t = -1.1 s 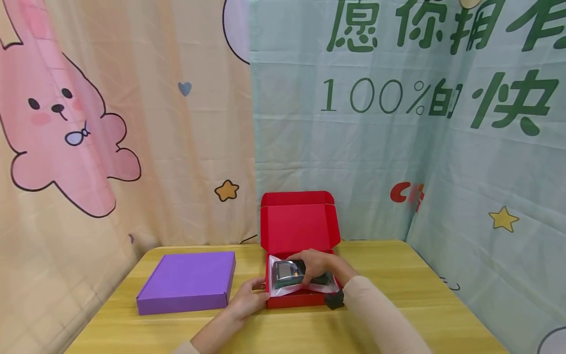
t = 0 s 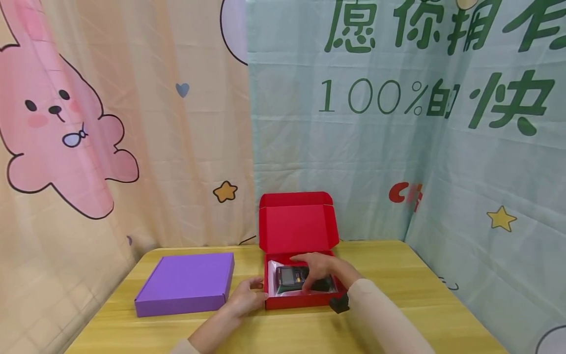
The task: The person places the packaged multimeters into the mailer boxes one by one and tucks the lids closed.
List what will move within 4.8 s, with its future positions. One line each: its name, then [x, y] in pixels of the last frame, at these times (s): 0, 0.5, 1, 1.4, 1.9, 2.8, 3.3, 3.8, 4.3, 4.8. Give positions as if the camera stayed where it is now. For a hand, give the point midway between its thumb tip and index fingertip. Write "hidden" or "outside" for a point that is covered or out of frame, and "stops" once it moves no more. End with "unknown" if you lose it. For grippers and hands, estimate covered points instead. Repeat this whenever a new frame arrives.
red mailer box: [300, 252] [300, 252] [300, 252] [300, 253] [300, 253] [301, 257] [303, 261] [304, 265] [304, 267] [303, 271]
left hand: [264, 289] [257, 258] [251, 231] [263, 239] [266, 242] [266, 255] [264, 264] [264, 265] [260, 244] [263, 256]
right hand: [294, 276] [305, 250] [335, 218] [329, 226] [327, 228] [329, 241] [330, 247] [337, 251] [341, 241] [342, 250]

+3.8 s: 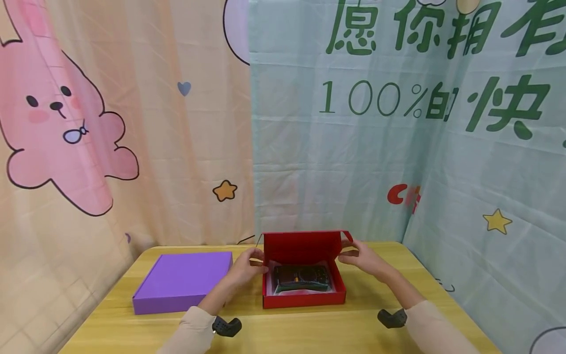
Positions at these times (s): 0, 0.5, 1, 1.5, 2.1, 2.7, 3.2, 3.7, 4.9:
red mailer box: [302, 264] [303, 266] [302, 270] [302, 273] [302, 273] [302, 277] stops
left hand: [263, 264] [260, 243] [262, 255] [261, 267] [262, 276] [263, 290] [263, 296] [263, 298] [263, 312]
right hand: [336, 251] [340, 241] [340, 249] [341, 260] [342, 267] [343, 280] [343, 286] [342, 291] [317, 292]

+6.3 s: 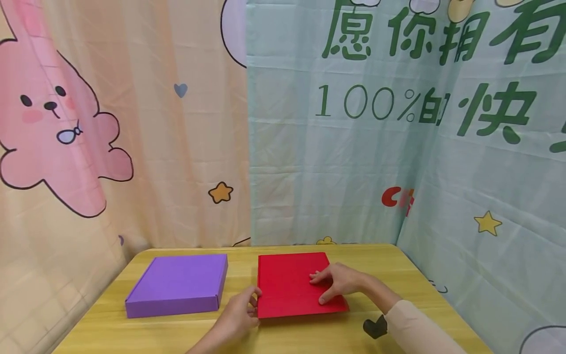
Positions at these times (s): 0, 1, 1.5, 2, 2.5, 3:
left hand: [258, 313] [263, 302] [263, 302] [262, 304] [257, 297] unknown
right hand: [311, 294] [337, 295] [337, 300] [337, 300] [331, 300] unknown

